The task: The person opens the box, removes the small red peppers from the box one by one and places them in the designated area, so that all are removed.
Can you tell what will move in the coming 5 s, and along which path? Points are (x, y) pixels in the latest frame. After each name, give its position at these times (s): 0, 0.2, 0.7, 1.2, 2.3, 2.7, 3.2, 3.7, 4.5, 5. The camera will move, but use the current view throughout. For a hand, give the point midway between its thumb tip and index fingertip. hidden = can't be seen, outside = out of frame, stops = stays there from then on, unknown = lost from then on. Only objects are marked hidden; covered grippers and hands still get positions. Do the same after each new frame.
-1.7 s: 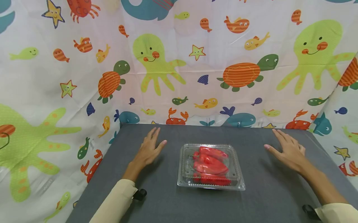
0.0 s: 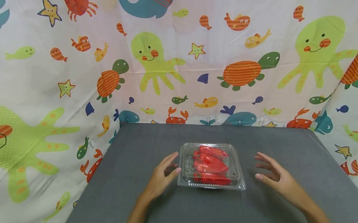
left hand: (181, 160) (181, 163) (183, 167) (183, 169) (179, 171) (180, 172) (180, 172) (181, 172) stops
right hand: (255, 161) (253, 164) (246, 170) (242, 175) stops

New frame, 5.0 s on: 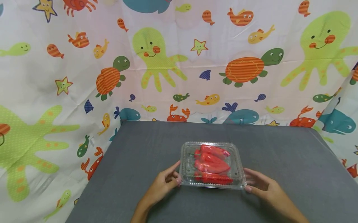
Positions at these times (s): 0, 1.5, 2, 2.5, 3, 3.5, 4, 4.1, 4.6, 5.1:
right hand: (244, 175) (243, 176) (243, 176) (243, 174) (244, 173) (243, 174) (243, 174) (243, 174) (243, 173) (244, 167)

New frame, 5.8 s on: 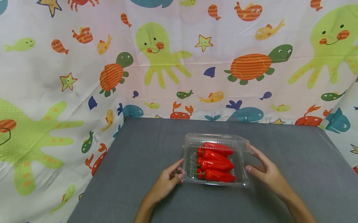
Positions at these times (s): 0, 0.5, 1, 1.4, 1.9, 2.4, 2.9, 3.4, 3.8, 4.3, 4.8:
left hand: (185, 166) (185, 166) (185, 166) (185, 166) (186, 166) (186, 166) (186, 165) (189, 160) stops
right hand: (246, 154) (243, 148) (241, 140) (241, 137) (240, 137) (241, 140) (242, 143) (243, 146) (240, 149) (231, 157) (222, 168)

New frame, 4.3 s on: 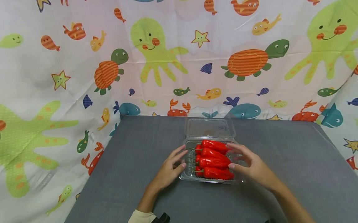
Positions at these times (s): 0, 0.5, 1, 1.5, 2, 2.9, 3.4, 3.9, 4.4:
small red pepper: (217, 174) (217, 174) (217, 174) (217, 174) (216, 173) (217, 173) (217, 172) (219, 166) (224, 159)
right hand: (228, 154) (220, 165) (217, 167) (216, 169) (217, 170) (220, 171) (220, 170) (223, 164) (228, 156)

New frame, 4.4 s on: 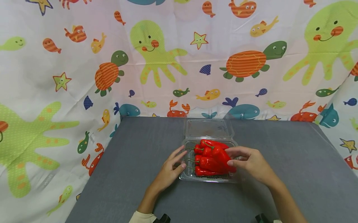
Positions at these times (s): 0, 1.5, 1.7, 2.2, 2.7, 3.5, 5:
small red pepper: (223, 159) (245, 141) (248, 141) (250, 144) (249, 148) stops
right hand: (227, 156) (251, 138) (253, 138) (253, 140) (253, 144) (252, 146) (255, 138)

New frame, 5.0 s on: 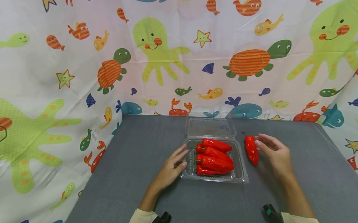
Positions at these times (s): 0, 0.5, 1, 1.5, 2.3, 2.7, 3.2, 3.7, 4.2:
right hand: (257, 138) (252, 138) (243, 142) (235, 147) (225, 155) (220, 158) (218, 160) stops

